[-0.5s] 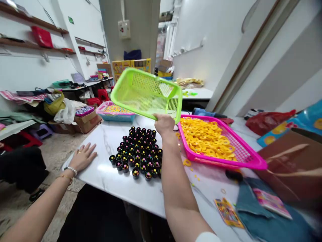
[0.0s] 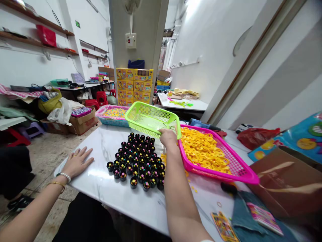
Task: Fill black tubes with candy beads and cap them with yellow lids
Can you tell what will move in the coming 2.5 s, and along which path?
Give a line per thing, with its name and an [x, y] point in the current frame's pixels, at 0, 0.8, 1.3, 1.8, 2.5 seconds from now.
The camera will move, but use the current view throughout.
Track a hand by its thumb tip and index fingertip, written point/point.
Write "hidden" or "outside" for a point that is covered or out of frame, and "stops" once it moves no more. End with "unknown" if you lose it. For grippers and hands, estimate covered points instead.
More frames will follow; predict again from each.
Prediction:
green plastic basket: [153, 121] [171, 106] [165, 103] [119, 78] [41, 148]
left hand: [92, 159]/[92, 150] [93, 161]/[91, 151] [93, 161]/[91, 151] [77, 152]/[77, 143] [7, 148]/[23, 147]
right hand: [161, 137]/[157, 132] [167, 125]/[170, 123] [155, 115]/[155, 111] [113, 103]/[110, 95] [55, 181]/[54, 165]

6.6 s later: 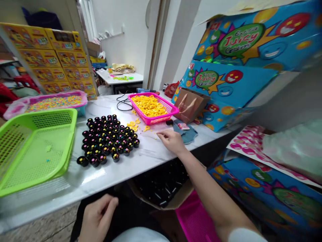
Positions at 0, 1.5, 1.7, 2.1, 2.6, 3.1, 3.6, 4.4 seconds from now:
green plastic basket: [36, 148] hidden hidden outside [36, 144] stops
right hand: [159, 135]/[157, 135] [150, 127]/[147, 126] [150, 129]/[148, 126] [151, 130]/[148, 128] [155, 159]/[153, 150] [152, 140]/[149, 138] [149, 151]/[148, 152] [157, 137]/[159, 137]

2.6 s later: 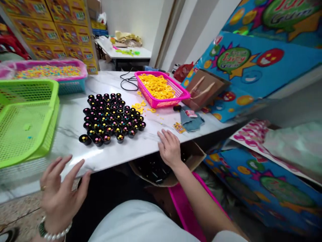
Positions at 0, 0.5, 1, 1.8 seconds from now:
left hand: [85, 174]/[78, 163] [95, 147]/[84, 143] [95, 149]/[87, 148] [91, 149]/[85, 149]
right hand: [160, 143]/[158, 134] [160, 124]/[157, 122] [155, 135]/[153, 136] [164, 121]/[165, 122]

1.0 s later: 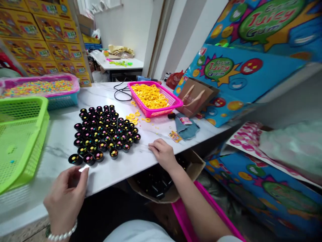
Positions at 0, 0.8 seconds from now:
right hand: [150, 146]/[149, 148] [160, 131]/[161, 131]

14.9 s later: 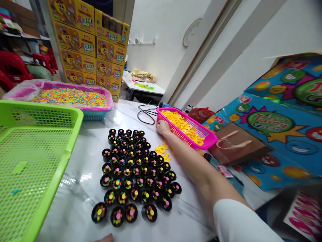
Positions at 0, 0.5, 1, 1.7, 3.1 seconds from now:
small bunch of yellow lids: [162, 151] [162, 151] [162, 151] [175, 159] [182, 190]
right hand: [157, 124]/[156, 125] [161, 134]/[161, 134] [175, 147]/[172, 143] [174, 160]/[170, 154] [87, 108]/[94, 110]

